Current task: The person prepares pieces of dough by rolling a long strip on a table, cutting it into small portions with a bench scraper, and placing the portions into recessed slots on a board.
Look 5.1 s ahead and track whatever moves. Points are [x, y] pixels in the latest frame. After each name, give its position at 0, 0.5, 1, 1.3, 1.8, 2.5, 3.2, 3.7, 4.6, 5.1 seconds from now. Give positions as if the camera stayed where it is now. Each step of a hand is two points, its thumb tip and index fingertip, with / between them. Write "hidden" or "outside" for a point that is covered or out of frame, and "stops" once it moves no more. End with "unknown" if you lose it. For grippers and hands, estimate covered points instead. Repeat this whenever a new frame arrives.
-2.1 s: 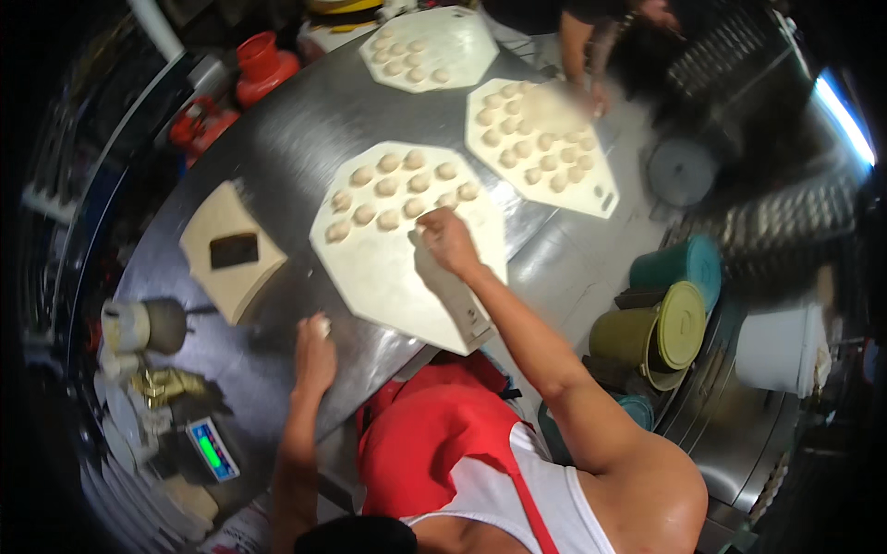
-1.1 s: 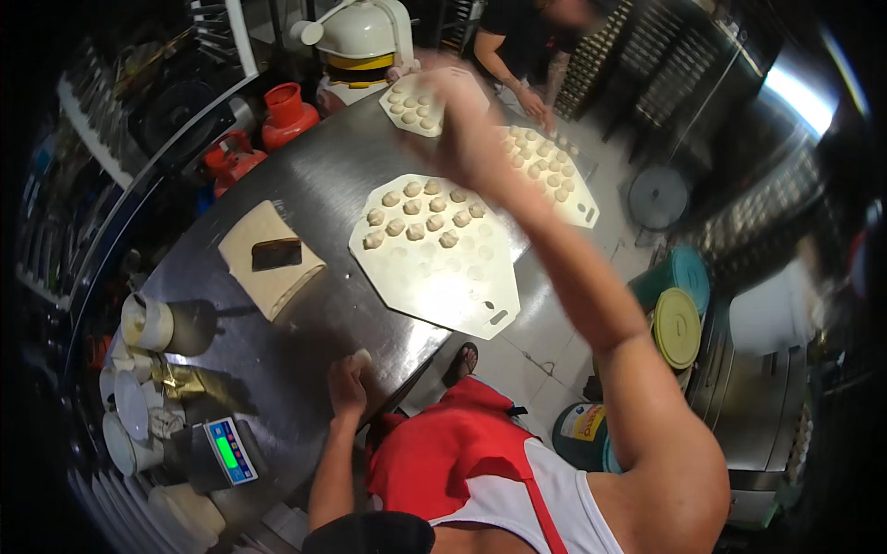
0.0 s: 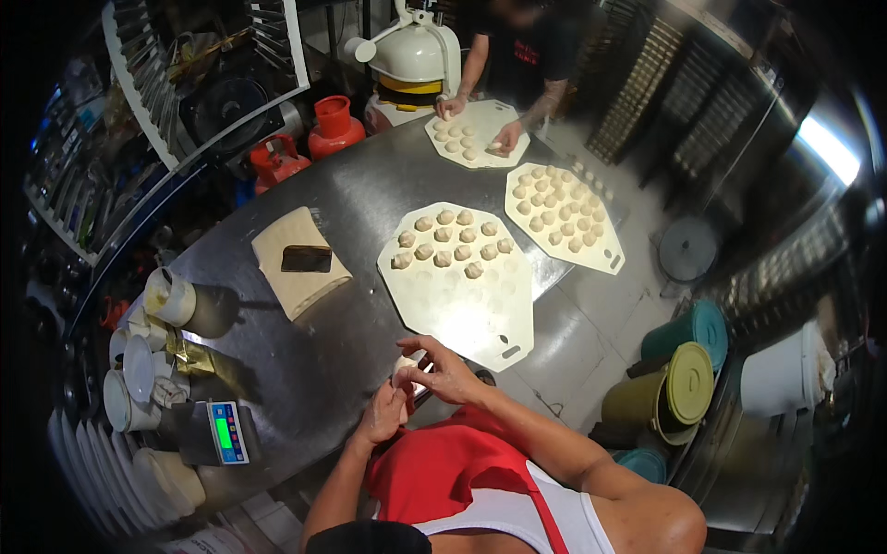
bench scraper: [306, 259] [306, 259] [306, 259] [306, 259] [306, 259] [306, 259] [306, 259] [306, 259] [299, 275] [320, 328]
small dough lump: [402, 377] [438, 365] [415, 349] [410, 362] [426, 345] [401, 376] [387, 354] [368, 412] [298, 327] [290, 340]
dough ball: hidden hidden hidden [414, 328] [432, 304] [452, 278] stops
left hand: [406, 383]/[414, 387] [435, 373]/[431, 371] [417, 362]/[413, 363] [414, 354]/[411, 357] [413, 357]/[409, 358] [403, 381]/[376, 356] [392, 362]/[388, 358] [375, 410]/[373, 408] [304, 316]/[301, 322] [296, 334]/[288, 335]
right hand: [405, 371]/[402, 354] [431, 359]/[426, 352] [411, 340]/[409, 335] [397, 331]/[411, 333] [416, 340]/[413, 339] [423, 315]/[425, 300] [365, 340]/[374, 332] [426, 283]/[424, 274] [313, 279]/[315, 268] [341, 334]/[335, 321]

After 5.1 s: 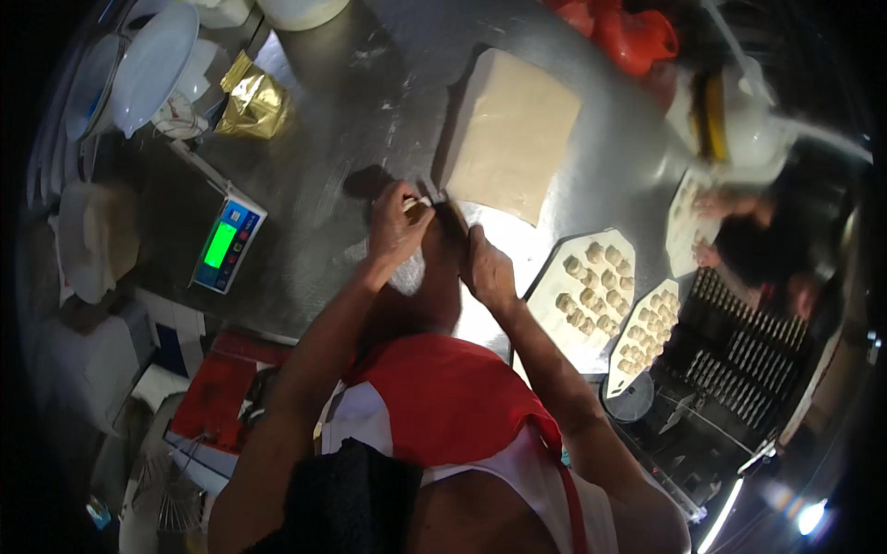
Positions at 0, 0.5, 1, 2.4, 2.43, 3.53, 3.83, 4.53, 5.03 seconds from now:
bench scraper: [453, 222] [476, 283] [482, 301] [482, 301] [482, 301] [450, 260] [437, 257] [478, 270] [512, 39]
small dough lump: [414, 205] [446, 279] [499, 334] [603, 349] stops
left hand: [425, 203]/[416, 194] [449, 280]/[449, 261] [473, 336]/[466, 327] outside outside unknown
right hand: [464, 251]/[472, 231] [478, 286]/[483, 270] [501, 331]/[503, 320] [487, 316]/[498, 299] [479, 311]/[491, 293] [450, 257]/[465, 241] [438, 257]/[449, 235] [485, 277]/[501, 253] [509, 36]/[536, 16]

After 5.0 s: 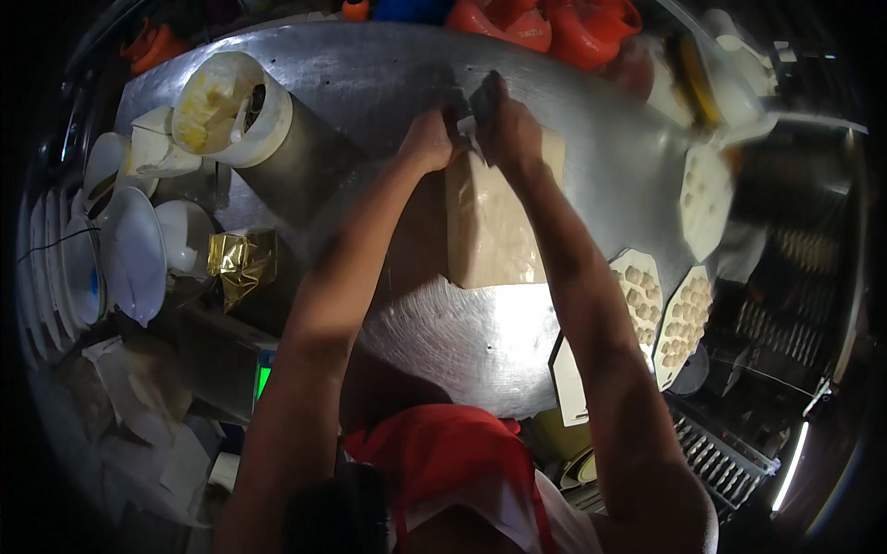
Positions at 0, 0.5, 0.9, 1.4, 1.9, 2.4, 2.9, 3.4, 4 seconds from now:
bench scraper: [484, 105] [489, 288] [532, 239] [554, 259] stops
long dough strip: [463, 201] [463, 207] [454, 215] [424, 266] [444, 378] [431, 385] [431, 351] [441, 394] [439, 358]
left hand: [473, 135]/[464, 116] [426, 173]/[417, 159] [416, 224]/[420, 187] [399, 292]/[394, 266] [425, 407]/[415, 391] [429, 410]/[411, 387] [412, 335]/[384, 302] [399, 413]/[390, 397] [384, 349]/[362, 317]
right hand: [479, 102]/[501, 68] [490, 312]/[498, 270] [533, 251]/[553, 216] [404, 273]/[420, 264] [424, 397]/[439, 374] [443, 403]/[448, 381] [441, 334]/[477, 299] [467, 400]/[494, 377] [471, 358]/[508, 327]

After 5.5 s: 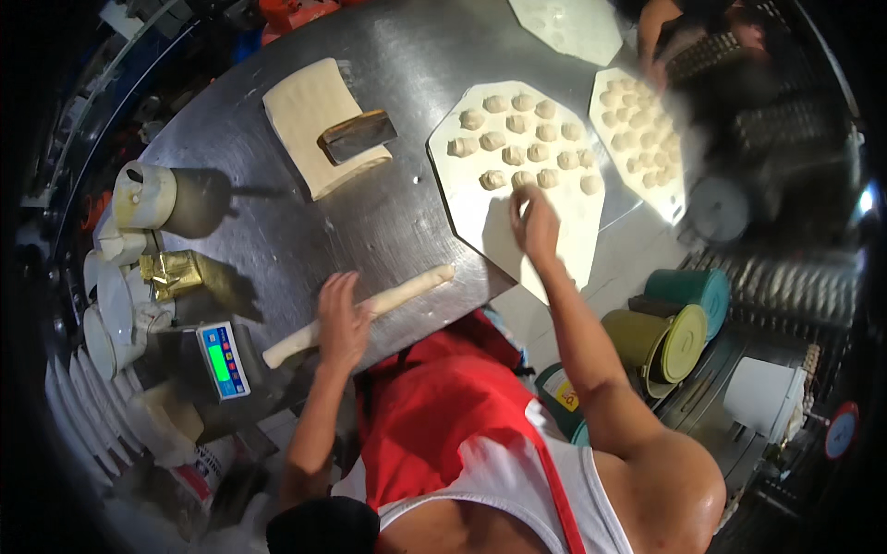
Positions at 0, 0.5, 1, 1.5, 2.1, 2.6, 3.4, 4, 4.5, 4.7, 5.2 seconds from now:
long dough strip: [363, 310] [347, 318] [384, 274] [334, 310] [335, 307] [412, 236] [357, 302] [374, 302] [402, 286] [395, 306] [396, 286]
dough ball: hidden hidden hidden hidden hidden [373, 317] [483, 214] stops
dough ball: hidden hidden hidden hidden hidden hidden hidden hidden hidden [475, 252] [544, 207]
left hand: [372, 304]/[353, 274] [396, 275]/[383, 255] [398, 284]/[389, 280] [405, 255]/[395, 252] [380, 275]/[380, 263] [417, 249]/[407, 251] [403, 288]/[396, 288] [437, 264]/[427, 246] [429, 273]/[428, 265] [463, 278]/[451, 276] [438, 262]/[434, 241]
right hand: [514, 200]/[518, 195] [462, 208]/[460, 201] [387, 267]/[407, 260] [440, 227]/[444, 218] [383, 258]/[388, 247] [366, 303]/[371, 286] [410, 265]/[418, 258] [508, 220]/[507, 206] [445, 245]/[445, 238] [457, 249]/[468, 244] [536, 211]/[540, 201]

